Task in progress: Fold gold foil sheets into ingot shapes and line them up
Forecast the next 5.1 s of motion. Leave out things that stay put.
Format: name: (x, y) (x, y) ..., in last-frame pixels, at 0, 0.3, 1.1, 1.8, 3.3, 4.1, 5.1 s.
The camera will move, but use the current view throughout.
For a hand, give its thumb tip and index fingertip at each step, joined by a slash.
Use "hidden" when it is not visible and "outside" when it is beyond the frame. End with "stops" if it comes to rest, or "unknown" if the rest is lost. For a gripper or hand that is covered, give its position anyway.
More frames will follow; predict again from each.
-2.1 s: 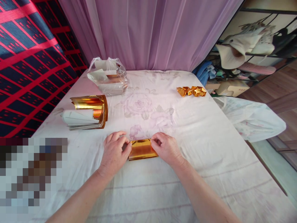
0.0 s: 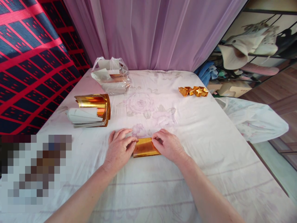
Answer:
left hand: (133, 141)/(137, 142) (134, 142)/(137, 142) (134, 142)/(137, 142) (134, 142)/(137, 142) (136, 146)/(137, 142) (136, 147)/(137, 142) (137, 156)/(137, 142)
right hand: (155, 140)/(153, 141) (154, 141)/(153, 140) (157, 150)/(153, 142) (158, 152)/(151, 142) (153, 151)/(158, 156) (156, 156)/(157, 155) (156, 154)/(158, 155)

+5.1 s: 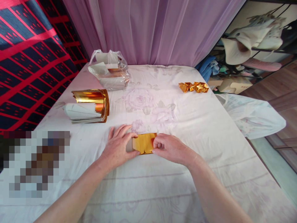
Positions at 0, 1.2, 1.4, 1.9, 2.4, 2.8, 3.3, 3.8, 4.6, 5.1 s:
left hand: (136, 151)/(136, 138) (137, 151)/(136, 138) (138, 152)/(136, 138) (137, 151)/(136, 138) (138, 151)/(136, 138) (135, 151)/(136, 138) (134, 152)/(136, 138) (134, 152)/(136, 138) (133, 152)/(136, 138) (142, 151)/(137, 137)
right hand: (155, 150)/(157, 151) (157, 151)/(156, 150) (161, 149)/(157, 151) (169, 149)/(164, 153) (151, 148)/(147, 152) (152, 150)/(149, 152) (149, 151)/(149, 153) (144, 152)/(148, 151) (158, 151)/(149, 152) (157, 150)/(149, 153)

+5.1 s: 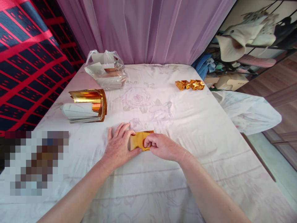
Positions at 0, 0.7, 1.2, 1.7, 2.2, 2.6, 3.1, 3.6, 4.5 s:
left hand: (140, 149)/(134, 135) (131, 149)/(134, 136) (132, 149)/(136, 138) (131, 150)/(136, 140) (134, 149)/(136, 139) (133, 149)/(136, 139) (131, 150)/(136, 140) (130, 149)/(135, 139) (129, 149)/(133, 140)
right hand: (154, 147)/(146, 150) (154, 148)/(146, 149) (143, 148)/(144, 148) (151, 149)/(152, 150) (141, 149)/(144, 151) (151, 149)/(154, 151) (160, 147)/(164, 149) (158, 141)/(161, 143) (152, 150)/(147, 148)

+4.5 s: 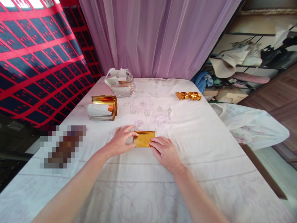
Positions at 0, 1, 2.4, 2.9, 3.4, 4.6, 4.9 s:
left hand: (133, 145)/(137, 138) (139, 147)/(138, 144) (139, 146)/(139, 144) (139, 143)/(138, 145) (135, 141)/(135, 143) stops
right hand: (152, 146)/(148, 145) (153, 146)/(149, 144) (154, 146)/(149, 143) (155, 144)/(152, 144) (156, 142)/(155, 143) (156, 141)/(156, 146) (156, 142)/(157, 146)

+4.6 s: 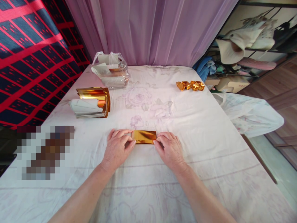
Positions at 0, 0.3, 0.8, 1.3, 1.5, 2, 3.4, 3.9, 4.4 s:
right hand: (156, 140)/(156, 144) (155, 140)/(156, 144) (155, 140)/(157, 145) (156, 139)/(157, 145) (156, 139)/(157, 145) (156, 140)/(157, 145) (156, 145)/(151, 146) (155, 152)/(146, 144) (153, 152)/(145, 144)

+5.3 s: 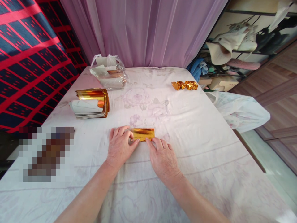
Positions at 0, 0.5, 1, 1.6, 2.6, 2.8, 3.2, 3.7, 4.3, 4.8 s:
left hand: (136, 139)/(132, 140) (136, 139)/(132, 139) (135, 139)/(132, 139) (136, 139)/(132, 139) (136, 139)/(132, 139) (136, 139)/(132, 140) (136, 139)/(132, 140) (140, 140)/(135, 135) (136, 139)/(134, 132) (131, 139)/(131, 132)
right hand: (153, 149)/(146, 140) (153, 150)/(148, 141) (155, 150)/(153, 142) (156, 140)/(151, 138) (146, 139)/(146, 137) (148, 139)/(147, 138) (156, 145)/(148, 141) (155, 148)/(147, 141) stops

